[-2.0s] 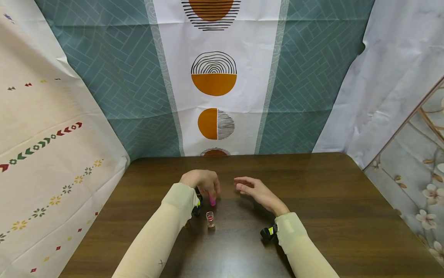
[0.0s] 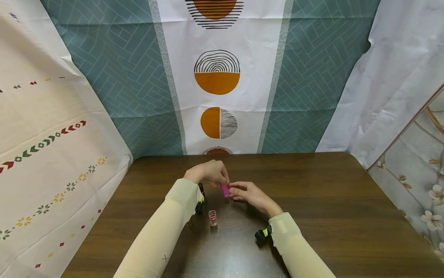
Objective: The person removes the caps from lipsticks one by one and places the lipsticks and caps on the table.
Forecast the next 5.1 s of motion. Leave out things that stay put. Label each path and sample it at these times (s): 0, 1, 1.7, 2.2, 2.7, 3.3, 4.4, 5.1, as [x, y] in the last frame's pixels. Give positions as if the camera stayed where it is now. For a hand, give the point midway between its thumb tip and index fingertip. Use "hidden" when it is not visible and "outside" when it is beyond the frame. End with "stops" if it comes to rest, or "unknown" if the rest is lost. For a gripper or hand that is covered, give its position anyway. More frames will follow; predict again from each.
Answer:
pink lipstick tube: [225, 193] [240, 186] [248, 178] [249, 178] [248, 177] [249, 175] [274, 168] [286, 168]
pink lipstick cap: [224, 187] [240, 177] [249, 168] [250, 168] [248, 166] [242, 151] [262, 163] [270, 168]
left hand: [225, 185] [243, 174] [253, 163] [253, 161] [251, 161] [244, 145] [266, 157] [273, 162]
right hand: [227, 188] [237, 183] [244, 176] [246, 176] [245, 175] [247, 177] [270, 170] [282, 170]

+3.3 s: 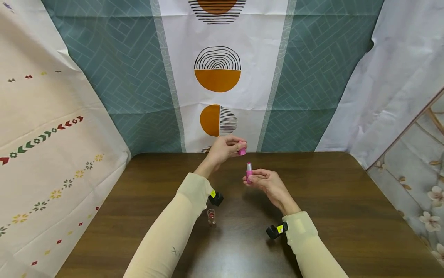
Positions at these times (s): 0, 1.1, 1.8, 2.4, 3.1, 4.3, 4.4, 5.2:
pink lipstick tube: [249, 174] [274, 167] [286, 167] [285, 172] [286, 177] [285, 180] stops
pink lipstick cap: [242, 150] [263, 162] [270, 168] [273, 173] [275, 179] [277, 182] stops
left hand: [244, 144] [266, 157] [273, 162] [274, 167] [279, 176] [279, 182] [279, 182] [274, 167]
right hand: [246, 176] [270, 169] [282, 170] [283, 175] [283, 180] [282, 184] [282, 184] [285, 167]

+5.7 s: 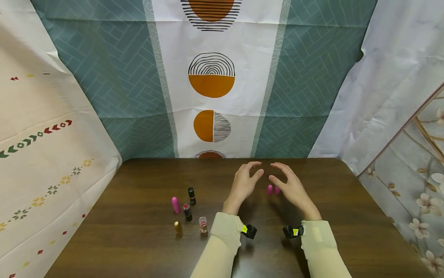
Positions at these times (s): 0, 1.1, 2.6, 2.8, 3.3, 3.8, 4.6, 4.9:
black lipstick tube with peach tip: [192, 200] [192, 200] [192, 200] [192, 200] [192, 200] [193, 201] [201, 199] [203, 196]
black lipstick cap: [191, 192] [191, 192] [191, 192] [191, 192] [191, 192] [192, 193] [198, 191] [200, 189]
left hand: [261, 167] [243, 154] [209, 175] [205, 182] [197, 193] [193, 197] [198, 189] [201, 187]
right hand: [269, 171] [252, 164] [236, 171] [233, 174] [229, 179] [224, 184] [219, 189] [217, 189]

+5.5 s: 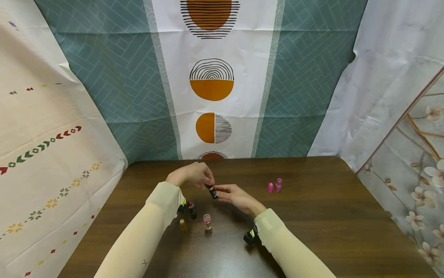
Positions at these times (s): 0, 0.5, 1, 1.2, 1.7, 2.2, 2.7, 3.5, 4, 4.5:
black lipstick tube with peach tip: [214, 194] [219, 191] [230, 183] [232, 182] [238, 178] [240, 176] [241, 177] [259, 167] [266, 171] [270, 175]
black lipstick cap: [210, 187] [217, 181] [227, 173] [230, 169] [237, 166] [238, 164] [234, 157] [240, 161] [253, 170] [259, 174]
left hand: [210, 185] [219, 177] [231, 166] [234, 165] [241, 160] [242, 158] [238, 153] [243, 156] [256, 166] [263, 171]
right hand: [212, 190] [216, 188] [226, 178] [229, 178] [235, 174] [236, 174] [238, 178] [256, 168] [262, 171] [268, 176]

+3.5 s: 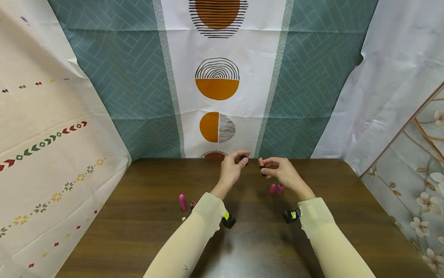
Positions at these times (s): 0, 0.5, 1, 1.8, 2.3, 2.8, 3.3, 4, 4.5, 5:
black lipstick tube with peach tip: [263, 168] [269, 171] [274, 176] [287, 189] [284, 197] stops
black lipstick cap: [244, 161] [257, 171] [263, 175] [270, 191] [271, 195] [274, 196] stops
left hand: [247, 156] [260, 167] [267, 172] [274, 190] [276, 195] [277, 197] [278, 198] [273, 185] [270, 184] [264, 178]
right hand: [259, 168] [265, 171] [272, 177] [285, 192] [283, 200] [282, 199] [282, 199] [285, 188] [278, 176] [270, 168]

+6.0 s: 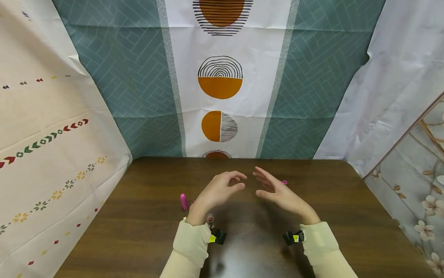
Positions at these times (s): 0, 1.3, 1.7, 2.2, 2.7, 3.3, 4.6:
rose-gold lipstick with clear cap: [211, 222] [211, 222] [211, 222] [211, 222] [211, 222] [216, 220] [239, 185]
left hand: [244, 183] [220, 218] [215, 223] [213, 224] [213, 221] [216, 213] [242, 171]
right hand: [253, 180] [232, 204] [223, 212] [216, 221] [213, 224] [210, 227] [234, 189]

